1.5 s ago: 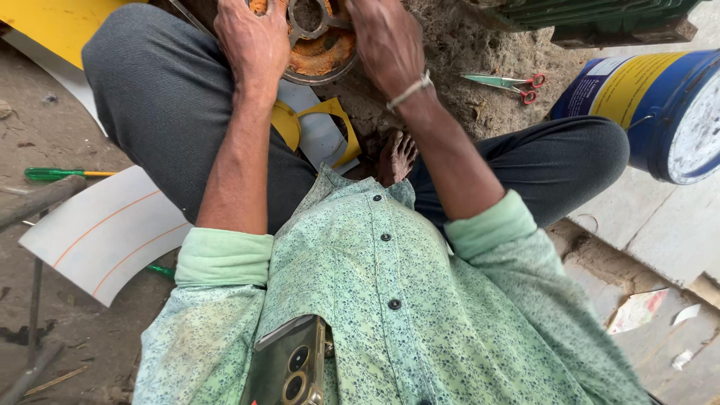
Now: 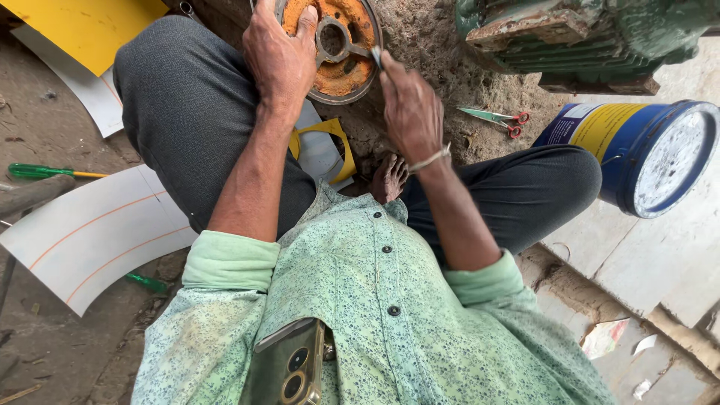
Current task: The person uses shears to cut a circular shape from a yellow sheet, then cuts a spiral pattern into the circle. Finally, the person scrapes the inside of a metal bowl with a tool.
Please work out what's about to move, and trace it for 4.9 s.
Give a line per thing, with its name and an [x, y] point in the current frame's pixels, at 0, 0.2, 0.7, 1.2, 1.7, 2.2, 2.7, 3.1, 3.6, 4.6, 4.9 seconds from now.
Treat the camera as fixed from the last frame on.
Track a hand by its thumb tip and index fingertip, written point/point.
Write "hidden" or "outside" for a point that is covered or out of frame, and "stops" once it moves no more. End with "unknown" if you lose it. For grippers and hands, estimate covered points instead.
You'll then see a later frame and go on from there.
round metal bowl with orange interior: [330, 43] [329, 44] [327, 44] [343, 51] [348, 52] [350, 54] stops
small blue-grey scraper: [377, 55] [351, 3] outside [354, 8] [385, 21] [385, 41] [384, 59] [384, 72] hidden hidden hidden
left hand: [311, 15]/outside [314, 18]/outside [313, 16]/outside [335, 20]/[311, 0] [327, 12]/[322, 12] [310, 7]/[319, 11] [324, 16]/[325, 21] [337, 24]/[329, 8] [324, 21]/[319, 3] [325, 22]/[321, 5] [326, 22]/[325, 12]
right hand: [386, 68]/[384, 50] [372, 26]/[366, 6] [352, 11]/outside [393, 76]/[394, 53] [391, 37]/[404, 12] [394, 41]/[396, 27] [391, 74]/[398, 56] [390, 82]/[396, 68] [386, 75]/[398, 49] [391, 60]/[391, 55] [390, 62]/[391, 55]

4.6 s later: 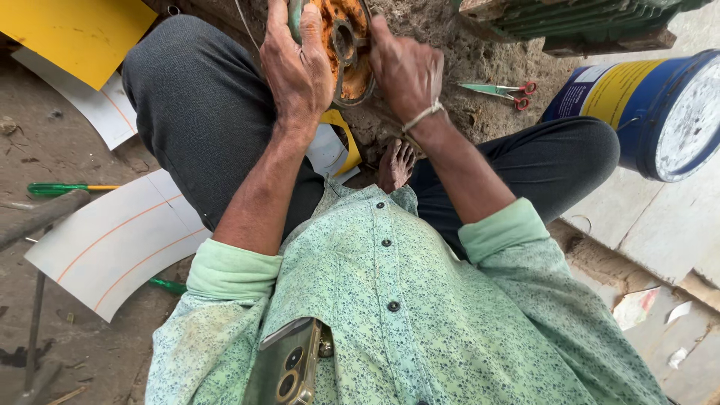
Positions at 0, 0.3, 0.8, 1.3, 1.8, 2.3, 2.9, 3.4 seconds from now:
round metal bowl with orange interior: [339, 43] [341, 46] [347, 51] [365, 52] [361, 51] [365, 51] [358, 45] [352, 50]
small blue-grey scraper: hidden hidden [408, 70] [410, 72] [410, 67] [398, 68] [381, 21] [381, 27]
left hand: [309, 10]/outside [310, 11]/[310, 1] [311, 18]/[315, 20] [334, 25]/[347, 26] [334, 38]/[335, 42] [338, 37]/[341, 44] [322, 27]/[328, 34] [312, 24]/[318, 42]
right hand: [385, 44]/[385, 38] [385, 46]/[385, 38] [409, 72]/[410, 61] [405, 76]/[408, 59] [406, 80]/[408, 59] [398, 87]/[402, 64] [390, 49]/[391, 33] [392, 43]/[388, 31]

